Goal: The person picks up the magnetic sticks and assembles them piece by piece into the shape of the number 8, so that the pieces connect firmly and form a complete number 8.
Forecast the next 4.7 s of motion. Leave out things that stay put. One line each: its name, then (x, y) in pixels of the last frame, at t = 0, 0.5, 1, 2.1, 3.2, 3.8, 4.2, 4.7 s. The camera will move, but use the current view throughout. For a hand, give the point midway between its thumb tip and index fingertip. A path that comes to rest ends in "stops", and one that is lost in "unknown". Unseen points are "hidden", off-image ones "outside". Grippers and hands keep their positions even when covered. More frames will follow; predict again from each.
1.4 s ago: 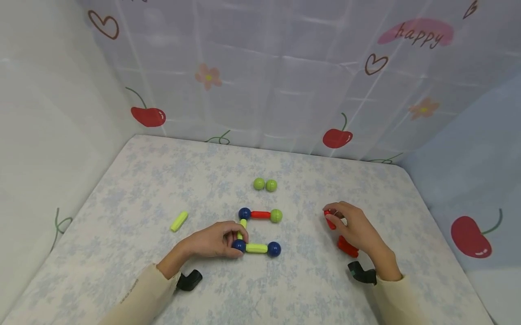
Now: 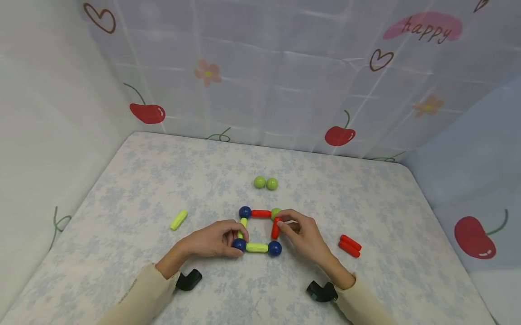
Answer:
yellow-green magnetic stick: (178, 219) (178, 219) (178, 219) (178, 219) (178, 219) (177, 222) (184, 227) (225, 263)
left hand: (248, 248) (248, 248) (248, 248) (244, 236) (219, 196) (185, 226) (192, 232) (231, 265)

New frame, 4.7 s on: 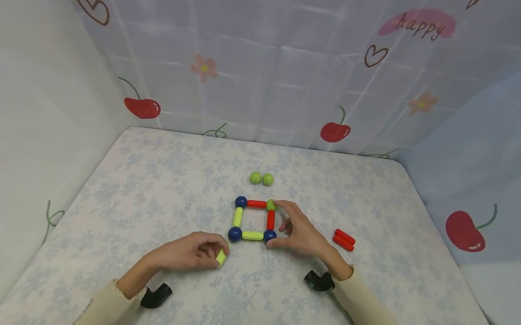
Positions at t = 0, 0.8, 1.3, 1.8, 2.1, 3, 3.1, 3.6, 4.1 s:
green magnetic ball: (268, 180) (268, 180) (269, 181) (276, 187) (279, 194) (259, 237) (254, 241) (235, 278) (232, 277)
right hand: (271, 222) (271, 182) (269, 181) (276, 188) (278, 195) (257, 239) (253, 245) (235, 283) (231, 281)

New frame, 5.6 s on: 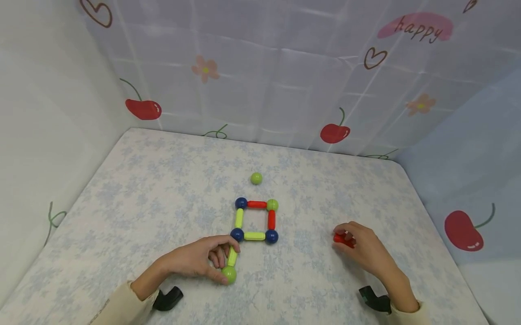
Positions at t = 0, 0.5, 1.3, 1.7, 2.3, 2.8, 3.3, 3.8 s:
red magnetic stick: (344, 241) (330, 245) (271, 257) (257, 267) (251, 272) stops
left hand: (236, 265) (236, 265) (236, 264) (237, 261) (237, 262) (237, 269) (240, 276) (239, 275)
right hand: (336, 241) (325, 244) (266, 258) (250, 269) (244, 275) (246, 275) (254, 249) (265, 186)

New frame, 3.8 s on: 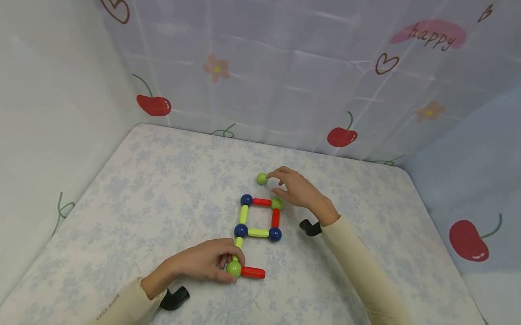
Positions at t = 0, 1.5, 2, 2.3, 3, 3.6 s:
green magnetic ball: (262, 179) (295, 221) (281, 265) (275, 267) (273, 271) (273, 271)
right hand: (270, 186) (294, 226) (281, 268) (274, 272) (310, 239) (336, 233)

